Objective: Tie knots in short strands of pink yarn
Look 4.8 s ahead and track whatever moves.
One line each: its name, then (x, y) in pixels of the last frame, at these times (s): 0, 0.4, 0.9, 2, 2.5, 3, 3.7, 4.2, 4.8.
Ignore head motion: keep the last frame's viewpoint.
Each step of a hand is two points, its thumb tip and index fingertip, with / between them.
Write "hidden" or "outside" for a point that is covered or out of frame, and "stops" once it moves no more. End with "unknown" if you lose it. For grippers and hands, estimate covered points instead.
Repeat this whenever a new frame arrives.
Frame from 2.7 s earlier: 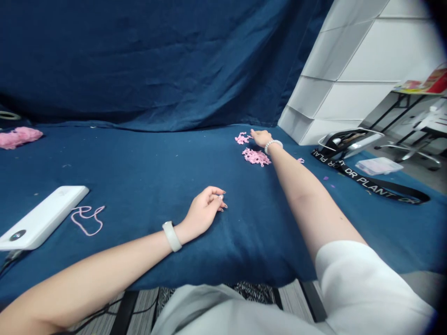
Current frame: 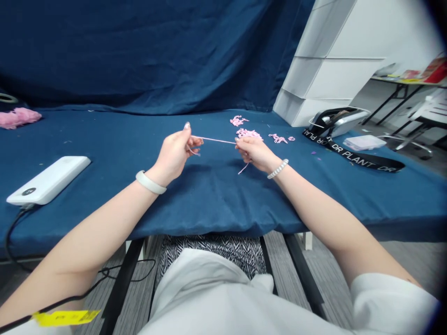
short pink yarn strand: (218, 140) (201, 134) (215, 140) (225, 147) (226, 157) (231, 152) (233, 150) (212, 169) (211, 160)
left hand: (191, 122)/(195, 144) (155, 99)/(177, 125) (182, 129)/(181, 126) (193, 137)/(192, 135) (203, 147)/(201, 147) (203, 147)/(198, 148) (204, 145)/(203, 142) (210, 144)/(206, 144) (216, 148)/(217, 147)
right hand: (233, 139)/(238, 148) (230, 148)/(237, 155) (263, 117)/(267, 136) (263, 127)/(267, 115) (256, 127)/(256, 119) (270, 124)/(271, 115) (272, 119)/(274, 111) (219, 142)/(225, 149) (213, 148)/(218, 157)

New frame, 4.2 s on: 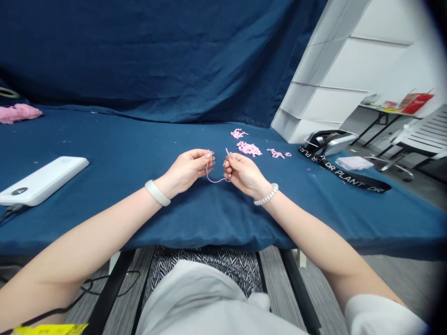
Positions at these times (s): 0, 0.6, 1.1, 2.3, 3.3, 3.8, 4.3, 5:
short pink yarn strand: (216, 181) (216, 173) (218, 171) (220, 182) (235, 163) (241, 164) (238, 178) (226, 181)
left hand: (215, 156)/(211, 155) (221, 160)/(221, 159) (222, 162)/(221, 162) (225, 165)/(221, 172) (225, 176)/(228, 177) (223, 180)/(228, 181) (228, 170)/(227, 167) (233, 173)/(227, 180)
right hand: (224, 155)/(229, 162) (219, 160)/(221, 168) (217, 162)/(225, 175) (219, 167)/(220, 164) (252, 134)/(255, 145) (266, 130)/(269, 140) (239, 147)/(239, 154) (223, 160)/(221, 167)

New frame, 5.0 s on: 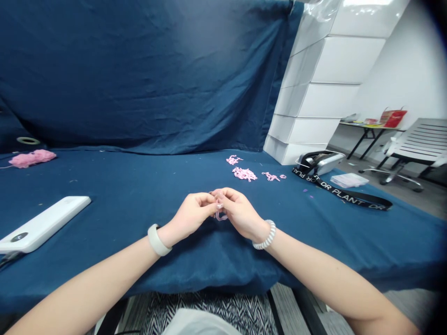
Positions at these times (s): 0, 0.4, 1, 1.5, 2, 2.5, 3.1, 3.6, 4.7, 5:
short pink yarn strand: (220, 213) (217, 208) (208, 198) (212, 210) (215, 213) (217, 221) (219, 211) (219, 208) (206, 200) (210, 209)
left hand: (226, 205)/(222, 211) (217, 192)/(216, 193) (210, 188)/(209, 192) (211, 189)/(209, 190) (221, 199)/(217, 203) (228, 214)/(221, 220) (229, 217)/(218, 221) (227, 210)/(222, 215) (198, 183)/(199, 184) (206, 189)/(208, 191)
right hand: (215, 194)/(215, 199) (213, 194)/(212, 197) (209, 207)/(213, 214) (222, 201)/(227, 207) (224, 205)/(225, 208) (223, 207)/(224, 213) (220, 209)/(220, 212) (222, 211)/(217, 211) (220, 197)/(224, 202) (222, 195)/(223, 197)

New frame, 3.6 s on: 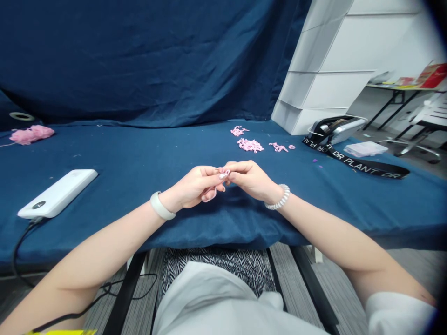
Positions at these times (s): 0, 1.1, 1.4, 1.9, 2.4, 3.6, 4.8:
short pink yarn strand: (223, 174) (209, 169) (214, 177) (218, 177) (219, 183) (224, 180) (225, 186)
left hand: (232, 176)/(226, 182) (200, 152)/(201, 152) (209, 158)/(211, 159) (223, 167)/(220, 174) (229, 174)/(226, 180) (231, 183)/(226, 188) (230, 183)/(224, 187)
right hand: (226, 177)/(220, 178) (223, 165)/(227, 170) (226, 161)/(226, 165) (226, 164)/(227, 165) (224, 170)/(225, 171) (223, 180)/(212, 174) (226, 166)/(227, 173)

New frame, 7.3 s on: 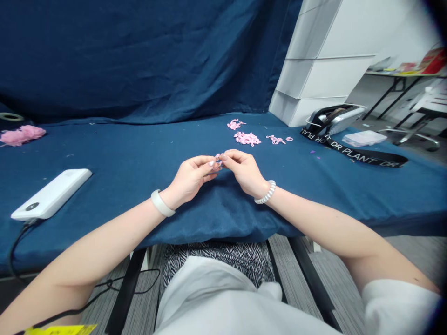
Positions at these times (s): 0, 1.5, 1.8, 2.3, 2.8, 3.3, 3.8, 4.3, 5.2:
short pink yarn strand: (218, 161) (220, 180) (219, 173) (217, 165) (214, 168) (216, 172) (217, 175) (216, 181) (213, 187)
left hand: (219, 163)/(218, 162) (228, 183)/(221, 183) (223, 172)/(216, 174) (218, 164)/(212, 166) (220, 167)/(214, 168) (220, 168)/(211, 170) (222, 172)/(215, 173) (218, 166)/(213, 168) (210, 161)/(214, 170)
right hand: (219, 157)/(219, 160) (213, 171)/(212, 168) (214, 157)/(217, 180) (218, 161)/(222, 168) (217, 171)/(218, 175) (219, 170)/(223, 172) (218, 175)/(222, 176) (221, 182)/(216, 180) (216, 189)/(219, 193)

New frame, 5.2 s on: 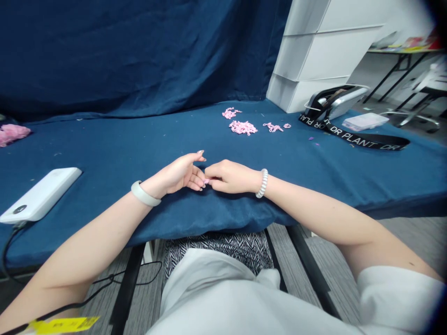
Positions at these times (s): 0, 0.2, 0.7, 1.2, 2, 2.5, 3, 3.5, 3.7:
short pink yarn strand: (207, 181) (208, 174) (204, 176) (208, 159) (212, 162) (210, 162) (208, 157) (210, 157) (210, 154)
left hand: (202, 153)/(207, 162) (207, 161)/(205, 164) (206, 158)/(207, 155) (211, 157)/(210, 158) (214, 164)/(211, 165) (214, 166)/(210, 167) (211, 162)/(207, 165) stops
right hand: (210, 182)/(213, 186) (210, 175)/(215, 180) (200, 177)/(212, 182) (209, 161)/(215, 165) (213, 161)/(215, 166) (210, 161)/(215, 167) (209, 160)/(207, 152) (211, 150)/(211, 157) (213, 147)/(213, 155)

